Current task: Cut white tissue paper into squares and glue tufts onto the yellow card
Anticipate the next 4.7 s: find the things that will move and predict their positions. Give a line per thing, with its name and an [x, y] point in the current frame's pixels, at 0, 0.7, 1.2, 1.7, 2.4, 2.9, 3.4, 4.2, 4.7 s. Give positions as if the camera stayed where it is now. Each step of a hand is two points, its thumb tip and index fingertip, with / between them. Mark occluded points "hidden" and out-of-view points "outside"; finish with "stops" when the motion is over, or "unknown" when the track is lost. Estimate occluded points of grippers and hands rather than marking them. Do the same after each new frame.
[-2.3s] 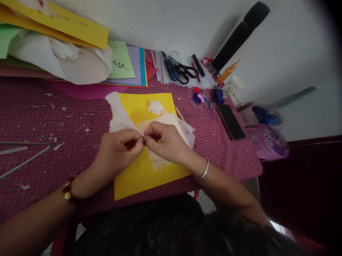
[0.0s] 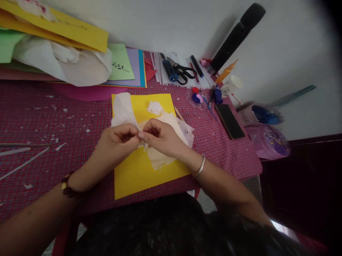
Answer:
white tissue paper sheet: [126, 114] [127, 116] [126, 115] [128, 120] [131, 114] [126, 126] [136, 121] [132, 124] [140, 123]
left hand: [140, 138]/[139, 144] [138, 138]/[135, 143] [140, 133]/[134, 144] [136, 134]/[129, 144] [136, 128]/[132, 122] [107, 112]/[114, 121] unknown
right hand: [136, 137]/[145, 136] [144, 129]/[149, 132] [142, 131]/[148, 134] [146, 137]/[140, 132] [144, 140]/[141, 136] [146, 140]/[139, 140] [144, 139]/[132, 132] [143, 139]/[137, 136] [145, 138]/[137, 137]

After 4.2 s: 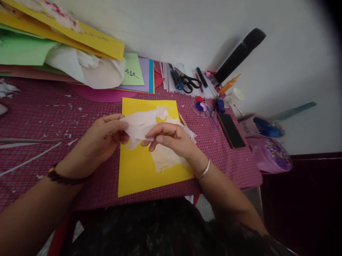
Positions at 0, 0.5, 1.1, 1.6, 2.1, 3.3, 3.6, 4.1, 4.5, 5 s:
white tissue paper sheet: [142, 126] [148, 125] [164, 154] [170, 152] [161, 154] [166, 160] [162, 161] [162, 165] [163, 166] [157, 166]
left hand: [131, 128]/[127, 130] [137, 132]/[139, 132] [167, 132]/[153, 134] [165, 140]/[158, 140] [163, 137]/[154, 135] [161, 154]/[160, 155] [160, 154]/[159, 154] [161, 154]/[159, 154] [163, 155]/[155, 159] [160, 148]/[152, 149]
right hand: [151, 140]/[145, 137] [151, 140]/[145, 138] [169, 139]/[167, 136] [169, 135]/[170, 135] [164, 145]/[165, 137] [169, 147]/[167, 146] [167, 150]/[164, 144] [168, 149]/[167, 142] [166, 151]/[165, 142] [162, 153]/[163, 150]

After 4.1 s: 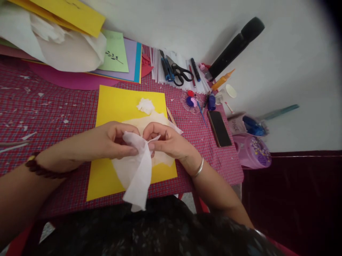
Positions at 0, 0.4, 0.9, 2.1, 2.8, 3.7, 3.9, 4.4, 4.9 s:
white tissue paper sheet: [137, 166] [138, 167] [133, 166] [126, 162] [131, 165] [133, 160] stops
left hand: [138, 154]/[136, 153] [141, 155]/[132, 158] [139, 147]/[130, 147] [140, 140]/[139, 131] [137, 158]/[138, 156] [133, 158]/[134, 157] [137, 157]/[133, 160] [135, 159]/[135, 158] [136, 152]/[133, 150]
right hand: [144, 149]/[145, 140] [141, 152]/[143, 140] [137, 153]/[141, 148] [144, 148]/[141, 145] [143, 158]/[148, 151] [141, 166]/[146, 152] [141, 161]/[145, 151] [139, 158]/[145, 153] [144, 153]/[148, 153]

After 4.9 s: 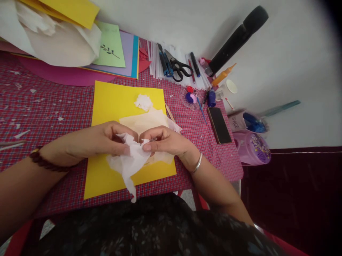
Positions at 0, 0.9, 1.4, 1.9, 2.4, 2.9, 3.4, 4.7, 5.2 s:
white tissue paper sheet: [130, 158] [133, 152] [131, 144] [135, 132] [138, 125] [132, 140] [132, 154] [130, 148] [124, 161]
left hand: [133, 149]/[131, 148] [131, 145]/[130, 146] [124, 135]/[118, 135] [123, 122]/[113, 129] unknown
right hand: [141, 150]/[146, 150] [142, 147]/[148, 143] [148, 137]/[151, 137] [152, 127]/[155, 128] [179, 125]/[165, 122] [146, 168]/[143, 161] [169, 138]/[165, 127] [158, 137]/[163, 132] [143, 133]/[154, 137]

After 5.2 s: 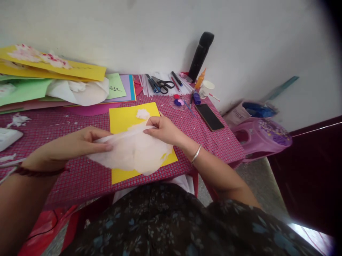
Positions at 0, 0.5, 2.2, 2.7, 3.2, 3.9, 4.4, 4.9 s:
white tissue paper sheet: [134, 149] [132, 150] [141, 150] [147, 149] [151, 148] [148, 148] [148, 142] [147, 143]
left hand: [120, 136]/[121, 138] [132, 127]/[125, 138] unknown
right hand: [143, 130]/[151, 131] [137, 127]/[152, 133] [145, 127]/[152, 129] [144, 125]/[150, 129] [148, 125]/[151, 127] [148, 123]/[152, 125] [153, 133]/[151, 130] [151, 134]/[153, 136]

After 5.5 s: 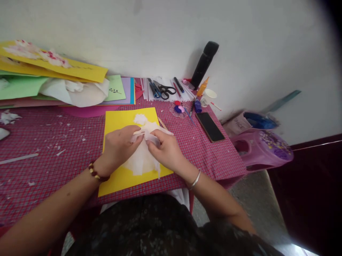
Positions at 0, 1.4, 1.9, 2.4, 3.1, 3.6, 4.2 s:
white tissue paper sheet: [143, 152] [131, 147] [130, 149] [134, 145] [134, 145] [133, 146] [129, 151]
left hand: [139, 134]/[140, 130] [126, 133]/[126, 129] [129, 126]/[123, 140] [130, 126]/[134, 121] [129, 118]/[127, 124] [136, 128]/[135, 135] [115, 135]/[117, 138]
right hand: [147, 142]/[147, 143] [141, 142]/[134, 141] [143, 129]/[146, 130] [141, 127]/[146, 128] [141, 126]/[145, 126] [140, 128]/[146, 127] [158, 128]/[161, 125]

